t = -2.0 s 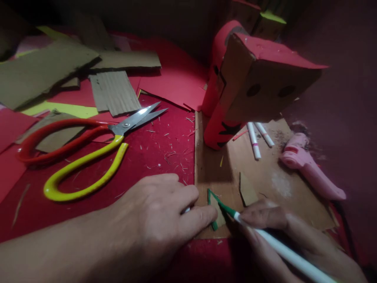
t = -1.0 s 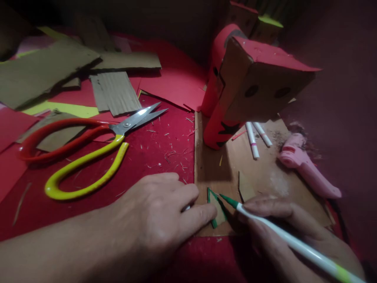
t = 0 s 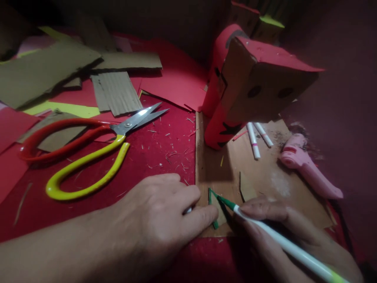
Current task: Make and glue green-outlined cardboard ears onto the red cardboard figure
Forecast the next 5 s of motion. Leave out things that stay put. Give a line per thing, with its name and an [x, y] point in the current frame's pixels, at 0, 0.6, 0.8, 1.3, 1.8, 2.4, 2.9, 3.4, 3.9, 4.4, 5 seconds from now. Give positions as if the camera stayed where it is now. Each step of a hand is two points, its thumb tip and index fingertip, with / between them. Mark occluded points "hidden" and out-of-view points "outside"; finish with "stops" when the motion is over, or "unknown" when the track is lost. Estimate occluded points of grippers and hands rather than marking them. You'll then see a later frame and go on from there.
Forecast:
white marker with green tip: [282, 241] [297, 248] [291, 249] [288, 245] [282, 244] [279, 243] [279, 246] [282, 248] [281, 250] [283, 252] [285, 250]
left hand: [202, 215]/[214, 216] [193, 199]/[210, 195] [196, 208]/[213, 207] [204, 235]/[219, 220] [204, 238]/[218, 224] [207, 237]/[218, 222] [206, 240]/[219, 222] [206, 241]/[219, 223] [205, 241]/[218, 223] stops
right hand: [245, 223]/[243, 220] [245, 222]/[243, 220] [245, 228]/[242, 222] [242, 223]/[240, 218] [243, 220]/[239, 217] [238, 220]/[236, 215] [239, 228]/[236, 224] [242, 225]/[238, 226] [241, 230]/[237, 224] [243, 229]/[242, 229] [239, 224]/[241, 236]

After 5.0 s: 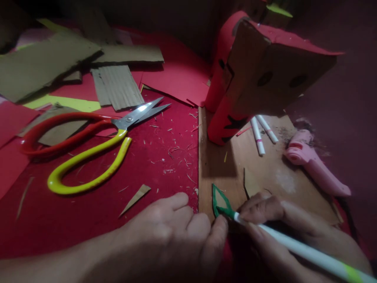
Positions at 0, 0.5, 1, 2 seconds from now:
white marker with green tip: [293, 246] [296, 245] [302, 235] [289, 240]
right hand: [244, 220]/[246, 231] [246, 221]/[250, 230] [251, 219]/[250, 209] [244, 218]/[242, 213]

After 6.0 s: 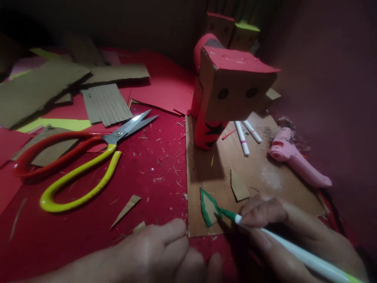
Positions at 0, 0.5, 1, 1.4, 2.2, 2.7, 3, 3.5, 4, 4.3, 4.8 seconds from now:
white marker with green tip: [287, 246] [271, 247] [268, 245] [270, 244] [287, 252] [276, 255] [277, 255] [276, 253] [274, 255] [275, 257] [294, 243]
right hand: [244, 223]/[245, 229] [236, 229]/[234, 233] [233, 228]/[229, 231] [237, 227]/[235, 235] [249, 233]/[250, 238] [239, 235]/[239, 245] [241, 233]/[238, 241] [239, 233]/[236, 240] [242, 235]/[239, 249] [247, 239]/[245, 255] [255, 228]/[259, 230]

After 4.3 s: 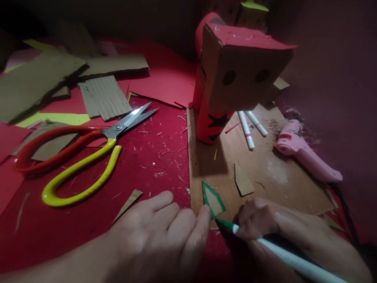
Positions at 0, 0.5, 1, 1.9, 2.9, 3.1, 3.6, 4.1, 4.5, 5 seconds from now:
white marker with green tip: [282, 253] [303, 240] [287, 219] [269, 196] [344, 232] [341, 212] [318, 220] [324, 229] [316, 229] [308, 224]
cardboard ear with thick green outline: [213, 200] [212, 200] [211, 173] stops
mostly plain pointed cardboard ear: [243, 180] [243, 180] [243, 180] [243, 180] [244, 203] [245, 199] [242, 197] [239, 195] stops
left hand: [192, 230]/[206, 213] [193, 230]/[207, 212] [197, 241]/[216, 227] [186, 226]/[211, 203] [196, 229]/[225, 206] [207, 227]/[239, 202] [226, 231]/[242, 203] [221, 222]/[238, 201] [220, 222]/[241, 199] [219, 222]/[241, 199]
right hand: [251, 235]/[250, 250] [260, 224]/[265, 227] unknown

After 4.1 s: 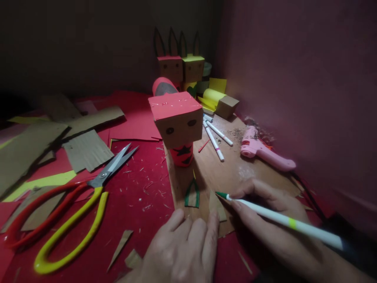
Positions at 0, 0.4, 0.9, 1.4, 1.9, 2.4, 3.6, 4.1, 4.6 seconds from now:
white marker with green tip: [279, 219] [274, 220] [269, 218] [270, 218] [272, 220] [273, 220] [275, 219] [271, 217] [275, 217]
right hand: [232, 199]/[233, 207] [229, 201]/[228, 206] [228, 200]/[226, 203] [230, 201]/[228, 205] [230, 200]/[229, 207] [231, 201]/[230, 209] [231, 200]/[232, 209] [231, 200]/[230, 205] [231, 199]/[228, 201]

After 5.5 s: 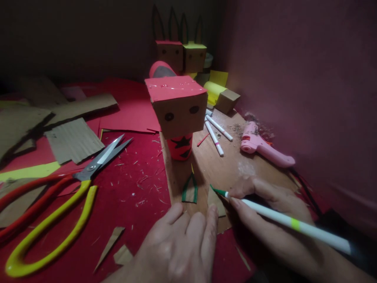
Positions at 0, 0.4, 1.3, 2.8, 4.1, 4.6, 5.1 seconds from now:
white marker with green tip: [280, 219] [292, 220] [291, 222] [300, 223] [293, 219] [305, 217] [306, 219]
left hand: [203, 232]/[217, 213] [205, 236]/[219, 209] [201, 231]/[218, 201] [202, 229]/[216, 202] [199, 230]/[214, 207] [203, 227]/[214, 204] [204, 228]/[215, 203]
right hand: [234, 197]/[235, 207] [238, 195]/[240, 205] [239, 199]/[243, 212] [243, 200]/[248, 214] [238, 198]/[242, 211] [245, 199]/[252, 214] [244, 200]/[251, 214]

